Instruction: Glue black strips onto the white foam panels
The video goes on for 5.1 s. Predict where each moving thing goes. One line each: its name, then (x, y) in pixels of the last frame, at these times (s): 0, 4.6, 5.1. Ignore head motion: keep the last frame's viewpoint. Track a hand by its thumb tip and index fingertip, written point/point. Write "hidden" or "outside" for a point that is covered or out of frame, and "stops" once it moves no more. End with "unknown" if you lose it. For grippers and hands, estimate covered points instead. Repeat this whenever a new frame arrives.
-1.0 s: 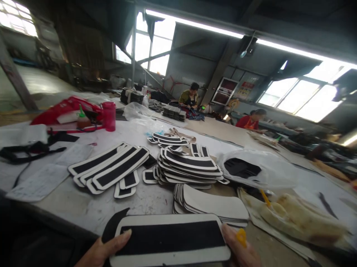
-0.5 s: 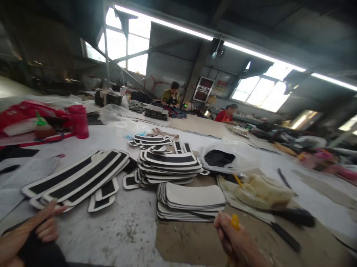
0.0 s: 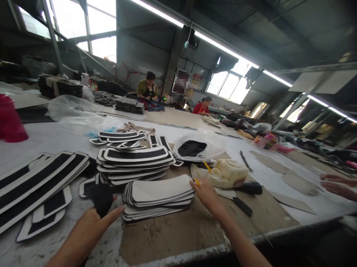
yellow-handled glue brush: (197, 183) (249, 188) (152, 238)
bunch of black strips: (101, 199) (91, 245) (87, 246)
left hand: (124, 209)/(119, 205) (112, 244)/outside (107, 249)/outside
right hand: (193, 182)/(193, 184) (246, 179)/(251, 185) (160, 222)/(158, 230)

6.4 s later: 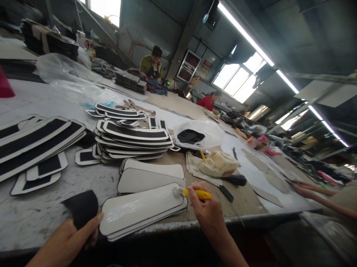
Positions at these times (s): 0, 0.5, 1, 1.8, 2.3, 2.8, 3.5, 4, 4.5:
yellow-handled glue brush: (191, 193) (182, 200) (205, 201) (134, 243) (138, 245) (198, 202) (110, 215) (110, 205) (109, 206)
bunch of black strips: (83, 208) (83, 208) (68, 209) (84, 254) (80, 249) (25, 252) (72, 208) stops
black strip: hidden hidden hidden hidden (122, 224) (184, 228) (109, 215) (126, 234) (113, 227)
left hand: (107, 215)/(93, 243) (109, 215)/(94, 242) (95, 207)/(79, 233) (108, 263)/outside (110, 260)/(106, 263) (69, 244)/outside (92, 215)/(85, 230) (91, 213)/(87, 227) (92, 217)/(87, 230)
right hand: (191, 190)/(191, 194) (181, 194)/(181, 198) (198, 195)/(194, 200) (107, 244)/(123, 254) (119, 236)/(123, 246) (178, 203)/(175, 202) (113, 219)/(111, 226) (105, 211)/(111, 211) (93, 224)/(104, 226)

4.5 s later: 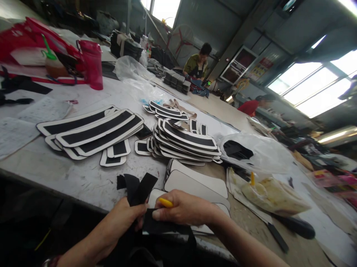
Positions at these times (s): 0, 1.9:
yellow-handled glue brush: (166, 203) (225, 214)
bunch of black strips: (137, 190) (144, 188)
black strip: (170, 226) (186, 214)
left hand: (151, 206)/(147, 217) (156, 200)/(143, 221)
right hand: (155, 216)/(162, 221) (219, 223)/(219, 225)

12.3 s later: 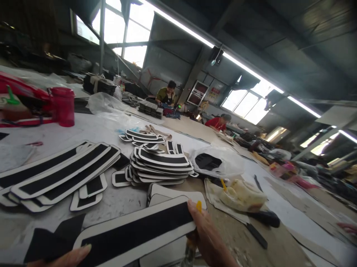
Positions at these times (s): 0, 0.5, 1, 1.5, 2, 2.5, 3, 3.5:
yellow-handled glue brush: (196, 220) (203, 208) (203, 228) (189, 234) (229, 231) (206, 246) outside (235, 251)
white foam panel: (137, 234) (86, 172) (82, 166) stops
bunch of black strips: hidden outside (106, 227) (127, 237) (125, 238) (126, 249) outside outside
black strip: (137, 234) (86, 172) (82, 166) stops
black strip: hidden hidden hidden hidden hidden hidden (147, 263) outside
right hand: (190, 201)/(189, 217) (192, 198)/(188, 215) (218, 202)/(207, 211) (205, 214)/(193, 221) (229, 219)/(218, 223) (191, 226)/(187, 241) outside (225, 227)/(226, 233)

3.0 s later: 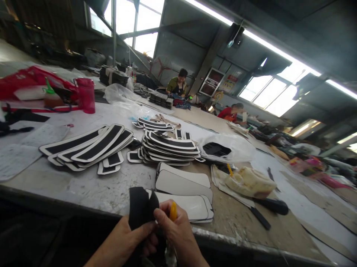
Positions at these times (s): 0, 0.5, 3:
yellow-handled glue brush: (172, 221) (228, 209) (203, 205)
white foam panel: (180, 206) (180, 206) (172, 206)
bunch of black strips: (139, 209) (132, 229) (138, 189)
black strip: (155, 208) (213, 219) (171, 207)
left hand: (160, 218)/(157, 233) (144, 253)/(140, 263) (151, 200)/(137, 224)
right hand: (156, 209)/(160, 216) (220, 191)/(222, 198) (200, 206)/(201, 209)

